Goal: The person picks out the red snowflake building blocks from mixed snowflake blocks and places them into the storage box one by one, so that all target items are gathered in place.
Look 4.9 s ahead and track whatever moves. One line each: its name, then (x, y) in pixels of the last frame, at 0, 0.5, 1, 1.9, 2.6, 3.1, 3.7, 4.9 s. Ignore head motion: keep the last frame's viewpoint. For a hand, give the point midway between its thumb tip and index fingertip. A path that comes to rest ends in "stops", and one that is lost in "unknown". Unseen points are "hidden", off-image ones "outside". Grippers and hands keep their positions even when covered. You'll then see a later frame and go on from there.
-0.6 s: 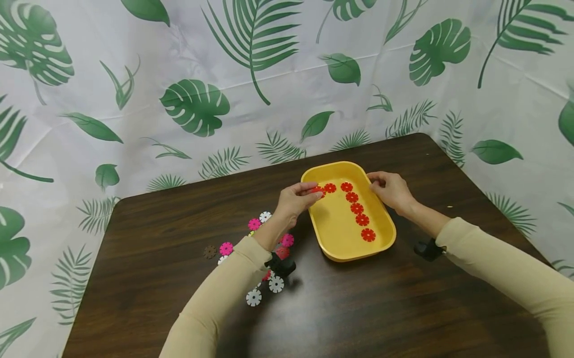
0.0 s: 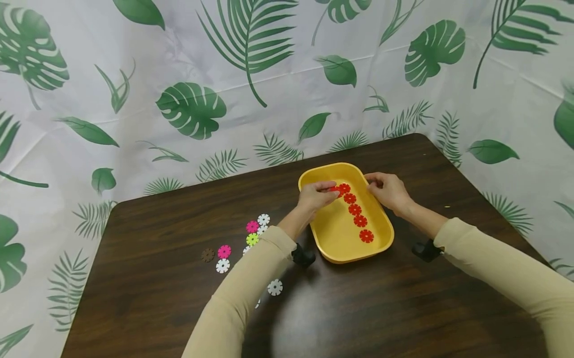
left hand: (340, 189) (341, 194) (340, 198) (334, 198) (334, 181) (302, 184) (271, 233) (264, 271)

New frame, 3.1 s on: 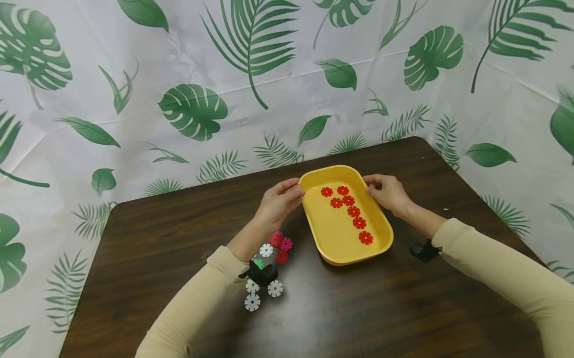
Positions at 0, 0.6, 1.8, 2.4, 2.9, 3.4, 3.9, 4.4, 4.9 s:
red snowflake block: (263, 277) (263, 277) (262, 276) (261, 276) (261, 273) (261, 271) (265, 254) (289, 224) (328, 204)
left hand: (303, 185) (272, 234) (265, 272) (266, 273) (267, 274) (266, 270) (271, 251) (294, 222) (334, 202)

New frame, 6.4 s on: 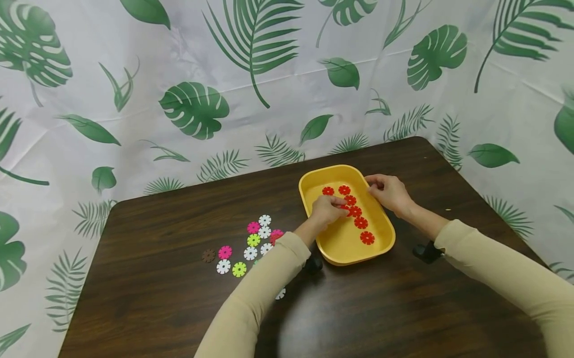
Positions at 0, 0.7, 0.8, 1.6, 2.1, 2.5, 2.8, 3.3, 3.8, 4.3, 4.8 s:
left hand: (350, 209) (347, 212) (347, 212) (345, 210) (347, 200) (344, 194) (336, 191) (314, 192) (290, 204) (281, 220) (278, 232)

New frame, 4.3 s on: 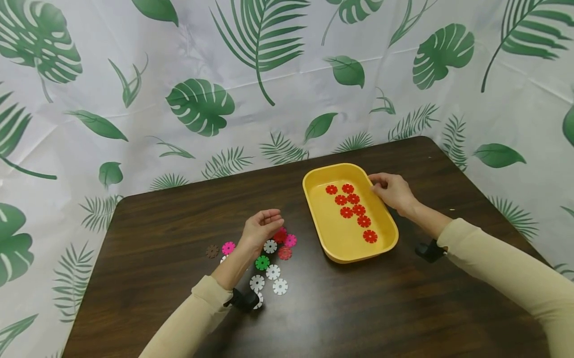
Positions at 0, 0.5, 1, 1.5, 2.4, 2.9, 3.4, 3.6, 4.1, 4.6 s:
left hand: (284, 217) (281, 230) (282, 233) (283, 233) (287, 235) (287, 235) (287, 235) (286, 234) (286, 232) (286, 229)

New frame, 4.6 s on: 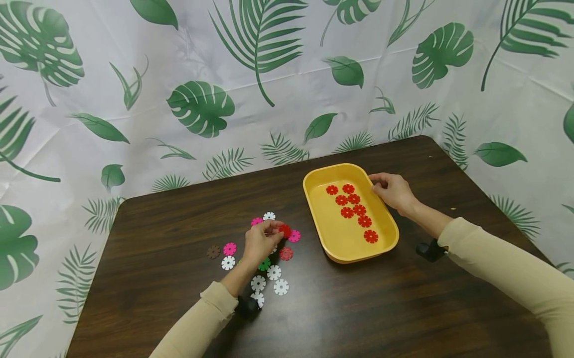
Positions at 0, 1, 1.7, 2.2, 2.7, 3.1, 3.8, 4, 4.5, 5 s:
red snowflake block: (284, 231) (314, 211) (350, 212) (357, 218) (357, 222) (354, 225) stops
left hand: (286, 230) (314, 211) (351, 210) (358, 215) (358, 223) (354, 225) stops

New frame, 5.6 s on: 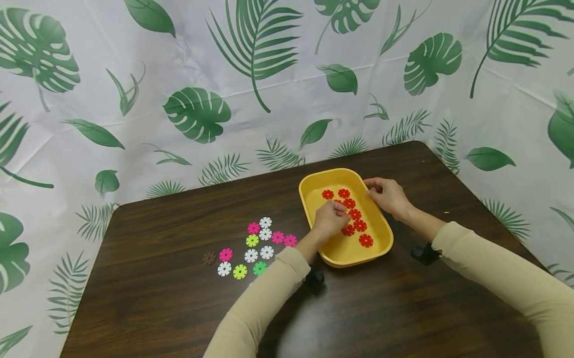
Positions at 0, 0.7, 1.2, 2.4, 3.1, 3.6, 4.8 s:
left hand: (351, 215) (325, 202) (293, 228) (286, 254) (289, 256) stops

